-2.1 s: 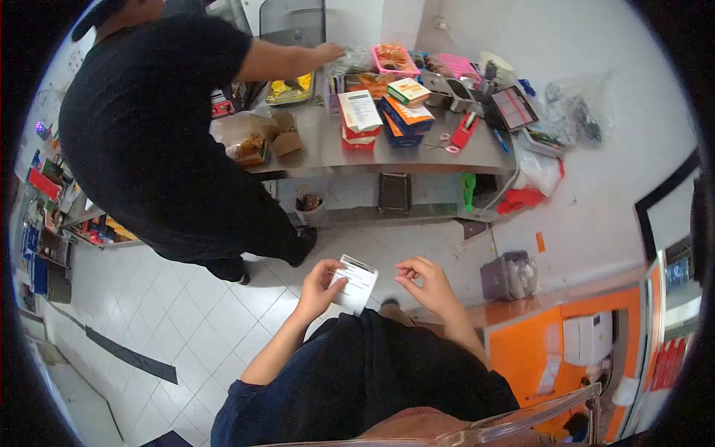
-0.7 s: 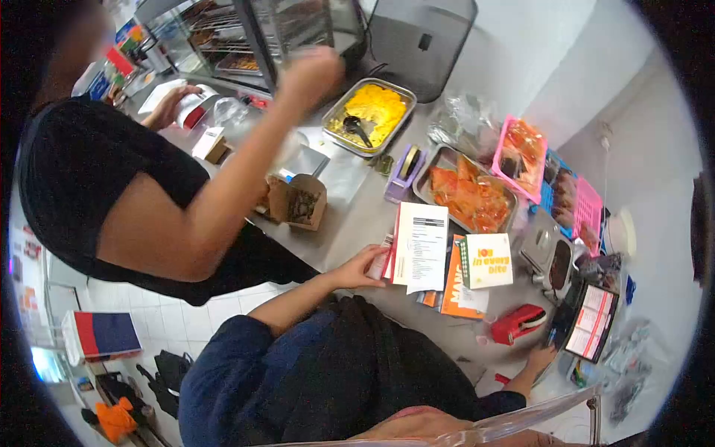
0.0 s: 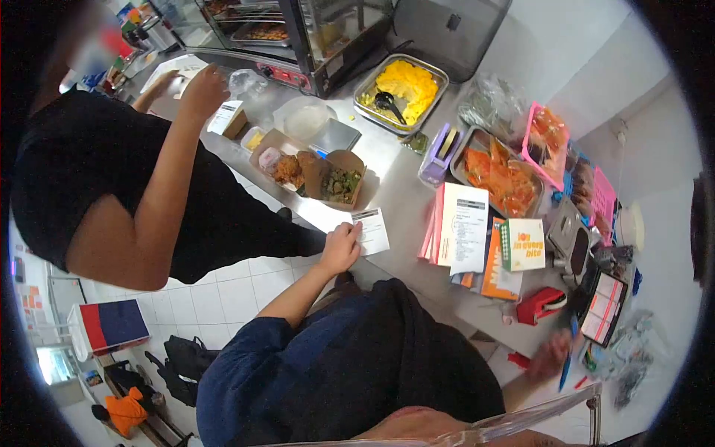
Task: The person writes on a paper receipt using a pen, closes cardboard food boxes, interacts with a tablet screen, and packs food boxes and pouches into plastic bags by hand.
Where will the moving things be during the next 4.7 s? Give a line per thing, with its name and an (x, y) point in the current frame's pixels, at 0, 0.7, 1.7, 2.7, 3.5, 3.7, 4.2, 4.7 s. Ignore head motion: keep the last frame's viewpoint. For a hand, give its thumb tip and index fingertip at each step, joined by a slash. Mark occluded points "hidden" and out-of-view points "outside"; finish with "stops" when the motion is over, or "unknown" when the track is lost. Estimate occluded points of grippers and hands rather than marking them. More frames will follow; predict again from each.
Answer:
blue pen: (569, 352) (381, 229) (369, 237) stops
left hand: (361, 245)/(359, 224) (359, 249)/(355, 222) (404, 299)/(400, 291) (447, 296)/(444, 296) (397, 346)/(391, 346) (396, 345)/(390, 344) (396, 345)/(390, 343) (385, 364)/(379, 364)
right hand: (557, 349)/(577, 326) (378, 231)/(386, 234) (543, 358)/(541, 354) (591, 367)/(595, 362) (592, 356)/(594, 356) (591, 355)/(592, 357) (585, 331)/(585, 330) (584, 318)/(584, 316)

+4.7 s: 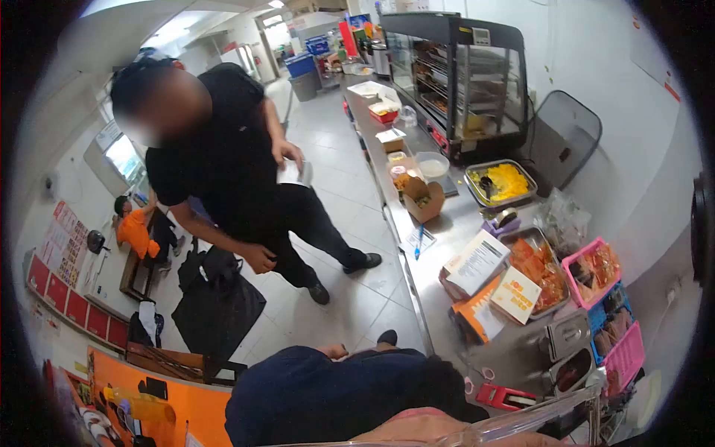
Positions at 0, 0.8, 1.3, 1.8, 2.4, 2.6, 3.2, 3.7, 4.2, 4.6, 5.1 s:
clear plastic bag of brown pouches: hidden hidden hidden (610, 443) hidden (623, 435) (349, 268) (304, 230) (318, 234) (319, 245) (316, 255)
small sauce packets: hidden (469, 376) (478, 362) (496, 365) (495, 367) (495, 367) (495, 367) hidden hidden hidden hidden
left hand: (348, 355)/(344, 354) (473, 375)/(484, 392) (477, 376)/(479, 368) (493, 371)/(495, 349) (512, 406)/(513, 392) (520, 414)/(543, 383) (340, 245)/(354, 264) (312, 228)/(318, 241) (303, 282)/(317, 285) (298, 307)/(310, 304) (292, 321)/(346, 302)
right hand: outside (463, 400)/(472, 384) outside (612, 446)/outside unknown

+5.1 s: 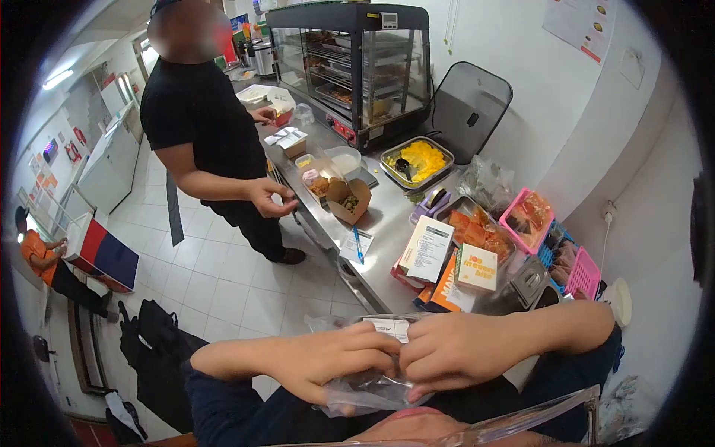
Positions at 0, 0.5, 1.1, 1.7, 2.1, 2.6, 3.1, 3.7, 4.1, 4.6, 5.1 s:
blue pen: (357, 245) (357, 245) (357, 245) (357, 245) (357, 245) (357, 245) (357, 245) (357, 245) (357, 237) (375, 254) (358, 255)
clear plastic bag of brown pouches: (380, 360) (376, 334) (249, 202) (253, 174) (264, 161) (365, 157) (371, 154) (374, 171) (381, 171) stops
left hand: (352, 416)/(396, 371) (331, 392)/(349, 376) (244, 230)/(246, 218) (277, 196)/(280, 180) (281, 180)/(293, 180) (275, 191)/(290, 198) (285, 200)/(295, 205) (286, 206)/(294, 212) (327, 235)/(333, 226) (347, 243)/(354, 226) (347, 243)/(358, 225)
right hand: (419, 398)/(423, 378) (434, 371)/(450, 353) (286, 195)/(290, 189) (260, 159)/(267, 152) (275, 153)/(280, 150) (386, 144)/(390, 154) (402, 147)/(398, 153) (393, 169)/(394, 172) (353, 238)/(360, 233) (363, 241)/(365, 235) (354, 240)/(356, 240)

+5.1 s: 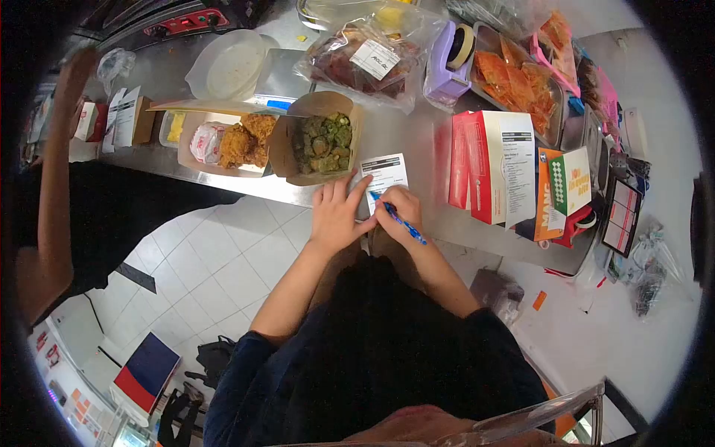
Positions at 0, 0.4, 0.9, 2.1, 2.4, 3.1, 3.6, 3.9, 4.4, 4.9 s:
white paper receipt: (384, 181) (384, 183) (384, 184) (385, 182) (384, 182) (398, 173) (411, 162) (420, 173) stops
blue pen: (399, 218) (411, 216) (409, 223) (399, 227) (401, 228) (401, 180) (413, 159) (413, 176) stops
printed fried chicken box: (227, 141) (227, 141) (227, 141) (227, 141) (227, 141) (227, 141) (217, 110) (233, 132) (285, 159) (247, 168)
brown cardboard box of greens: (318, 141) (318, 141) (318, 141) (318, 141) (318, 141) (318, 141) (318, 141) (314, 134) (346, 144) (370, 130)
left hand: (374, 217)/(369, 176) (377, 216)/(370, 176) (378, 217)/(367, 177) (376, 218)/(371, 178) (377, 218)/(370, 179) (333, 221)/(326, 207) (216, 179)/(191, 170) (197, 148)/(179, 142) (212, 192)/(201, 182) (172, 194)/(132, 187)
right hand: (379, 202)/(385, 202) (394, 197)/(399, 199) (392, 204)/(398, 204) (386, 206)/(393, 206) (384, 212)/(392, 212) (407, 184)/(394, 164) (406, 196)/(405, 175) (348, 164)/(351, 141) (382, 171)/(385, 159) (323, 142)/(301, 94)

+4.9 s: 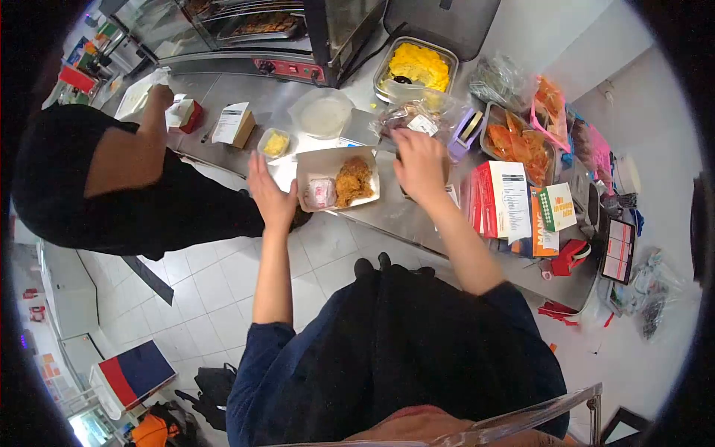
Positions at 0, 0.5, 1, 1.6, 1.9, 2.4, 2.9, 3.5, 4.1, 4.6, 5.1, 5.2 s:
printed fried chicken box: (337, 179) (327, 180) (333, 179) (333, 179) (333, 179) (324, 185) (333, 186) (326, 185) (323, 183) (324, 182) (337, 169) (337, 168)
small sauce packets: hidden hidden (577, 252) (556, 242) (505, 223) (312, 169) hidden hidden hidden hidden hidden hidden
left hand: (290, 173)/(267, 154) (297, 203)/(286, 188) (295, 202)/(261, 196) (386, 244)/(365, 234) (346, 239)/(329, 229) (277, 173)/(276, 161) (297, 199)/(289, 179) (279, 181)/(284, 171) (300, 209)/(302, 170) (309, 213)/(300, 181) (347, 195)/(344, 164) (347, 194)/(345, 165)
right hand: (401, 161)/(396, 132) (371, 180)/(363, 155) (548, 256)/(552, 249) (550, 249)/(552, 241) (567, 240)/(569, 237) (332, 180)/(317, 171) (367, 173)/(357, 149) (358, 176)/(348, 155) (338, 204)/(331, 166) (342, 186)/(331, 168) (464, 135)/(460, 140) (467, 140)/(463, 141)

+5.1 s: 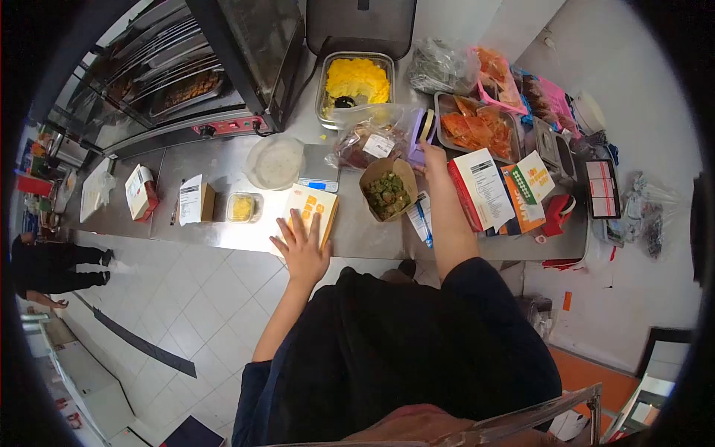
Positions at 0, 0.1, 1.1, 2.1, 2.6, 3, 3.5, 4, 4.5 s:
brown cardboard box of greens: (389, 190) (389, 190) (389, 190) (378, 227) (377, 232) (389, 236) stops
left hand: (327, 242)/(314, 214) (327, 240)/(316, 214) (323, 255)/(311, 226) (374, 267)/(358, 230) (370, 242)/(362, 219) (383, 236)/(388, 209) (381, 240)/(384, 210) (382, 241)/(384, 212) (398, 265)/(397, 226)
right hand: (421, 139)/(418, 145) (426, 144)/(422, 146) (323, 232)/(335, 196) (403, 263)/(409, 230) (407, 232)/(401, 227) (402, 228)/(398, 224) (396, 250)/(395, 239) (397, 242)/(395, 229) (408, 218)/(411, 200)

